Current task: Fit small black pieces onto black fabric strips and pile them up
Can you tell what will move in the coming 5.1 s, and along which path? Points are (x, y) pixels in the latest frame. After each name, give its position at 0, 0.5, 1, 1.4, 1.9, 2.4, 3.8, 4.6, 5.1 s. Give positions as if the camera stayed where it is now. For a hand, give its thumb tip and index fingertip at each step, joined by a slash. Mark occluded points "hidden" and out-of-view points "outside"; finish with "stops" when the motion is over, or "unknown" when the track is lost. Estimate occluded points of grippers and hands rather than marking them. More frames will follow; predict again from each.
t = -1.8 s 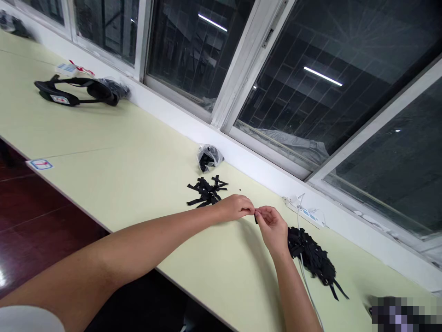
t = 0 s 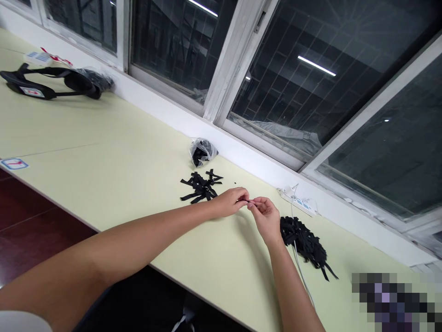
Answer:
black fabric strip: hidden hidden hidden hidden (211, 186) (233, 193) (243, 208) (239, 207) (244, 203)
left hand: (248, 203)/(247, 203) (242, 194)/(242, 194) (217, 180)/(220, 181) (217, 190)/(215, 191) (207, 189)/(213, 190) (233, 188)/(231, 192) (238, 207)/(242, 214) (231, 202)/(230, 209) (239, 206)/(238, 207)
right hand: (250, 202)/(254, 201) (315, 236)/(315, 234) (261, 209)/(259, 205) (260, 211)/(258, 207) (259, 211)/(257, 207) (255, 203)/(253, 202) (244, 211)/(237, 211) (245, 211)/(243, 217) (248, 209)/(246, 211)

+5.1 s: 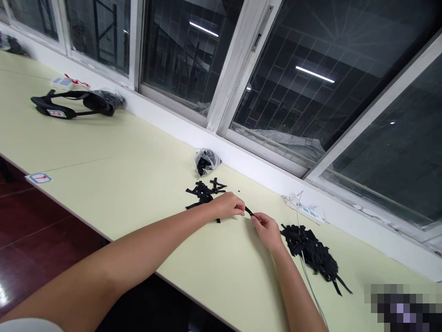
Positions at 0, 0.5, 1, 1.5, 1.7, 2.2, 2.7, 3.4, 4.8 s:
black fabric strip: (249, 211) (246, 214) (245, 212) (248, 210) (244, 196) (243, 197) (242, 198) (254, 214) (311, 227)
small black piece: (235, 212) (235, 212) (235, 212) (235, 212) (235, 212) (242, 222) hidden hidden hidden
left hand: (244, 214)/(242, 215) (245, 216)/(246, 218) (243, 216)/(246, 216) (245, 208)/(248, 210) (238, 192)/(241, 193) (237, 195)/(239, 197) (237, 196)/(239, 198) (249, 210)/(251, 213) (244, 204)/(246, 205)
right hand: (252, 217)/(250, 219) (248, 218)/(245, 220) (248, 217)/(246, 218) (249, 214)/(246, 214) (239, 217)/(233, 210) (247, 222)/(242, 221) (245, 222)/(243, 224) (254, 210)/(257, 211) (313, 227)/(314, 226)

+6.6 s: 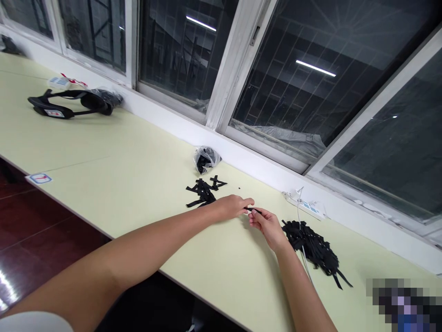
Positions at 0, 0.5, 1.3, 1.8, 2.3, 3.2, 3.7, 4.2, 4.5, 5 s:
left hand: (247, 213)/(252, 207) (247, 207)/(249, 210) (247, 213)/(251, 216) (242, 213)/(244, 220) (244, 210)/(244, 214) (246, 211)/(250, 214) (246, 212)/(249, 210) (248, 209)/(248, 211) (245, 199)/(245, 202) (246, 195)/(247, 197)
right hand: (253, 211)/(249, 210) (257, 208)/(251, 208) (250, 211)/(248, 213) (249, 215)/(242, 219) (250, 215)/(250, 220) (249, 212)/(248, 215) (249, 213)/(246, 213) (251, 211)/(247, 211) (249, 212)/(246, 211) (252, 217)/(250, 220)

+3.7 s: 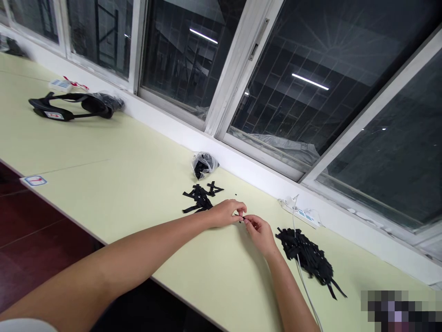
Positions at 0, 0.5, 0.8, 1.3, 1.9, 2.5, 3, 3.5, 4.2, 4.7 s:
black fabric strip: (242, 217) (245, 216) (243, 212) (246, 210) (248, 221) (249, 219) (284, 211) hidden hidden hidden
black fabric strip: hidden hidden hidden hidden hidden hidden hidden hidden (222, 198) (248, 215)
left hand: (242, 219)/(245, 217) (244, 215)/(244, 217) (241, 206)/(241, 209) (242, 201)/(243, 204) (248, 215)/(249, 218) (246, 216)/(246, 217) (243, 210)/(246, 211) (217, 184)/(220, 182) (222, 197)/(221, 200) (244, 216)/(246, 211)
right hand: (245, 220)/(242, 220) (247, 218)/(243, 218) (245, 219)/(242, 218) (248, 224)/(246, 227) (250, 215)/(248, 215) (247, 217)/(247, 216) (289, 216)/(288, 216) (309, 239)/(313, 238) (271, 220)/(271, 217) (250, 217)/(248, 219)

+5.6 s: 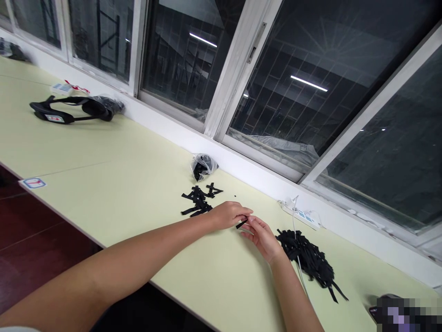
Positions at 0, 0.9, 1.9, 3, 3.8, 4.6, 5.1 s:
left hand: (244, 217)/(253, 215) (240, 220)/(247, 224) (239, 223)/(241, 229) (241, 219)/(241, 223) (245, 224)/(243, 223) (244, 219)/(245, 218) (242, 217)/(243, 215)
right hand: (250, 218)/(246, 219) (244, 219)/(241, 219) (243, 224)/(240, 225) (247, 222)/(246, 224) stops

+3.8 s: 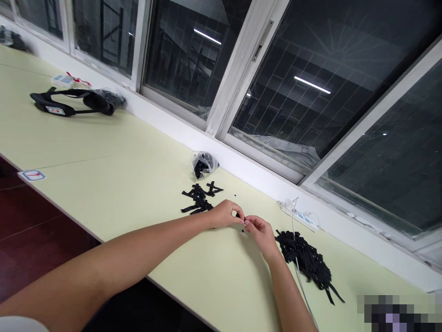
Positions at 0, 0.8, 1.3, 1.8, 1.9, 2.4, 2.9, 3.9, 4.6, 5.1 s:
black fabric strip: (241, 218) (241, 214) (242, 220) (244, 218) (242, 214) (246, 219) (247, 225) (245, 229) hidden hidden
small black piece: (243, 231) (243, 231) (243, 231) (243, 231) (243, 232) (258, 215) hidden hidden hidden hidden
left hand: (245, 223)/(243, 222) (244, 219)/(245, 218) (242, 216)/(243, 214) (241, 213)/(242, 212) (241, 212)/(241, 212) (245, 219)/(247, 219) (245, 222)/(247, 220) (245, 224)/(245, 222) (221, 202)/(225, 201) (217, 199)/(224, 201)
right hand: (245, 221)/(243, 221) (245, 220)/(244, 221) (247, 221)/(244, 225) (247, 232)/(243, 234) (247, 233)/(244, 235) (259, 215)/(261, 216) (249, 219)/(250, 219) (246, 222)/(249, 221) (308, 245)/(306, 243) (276, 223)/(273, 220)

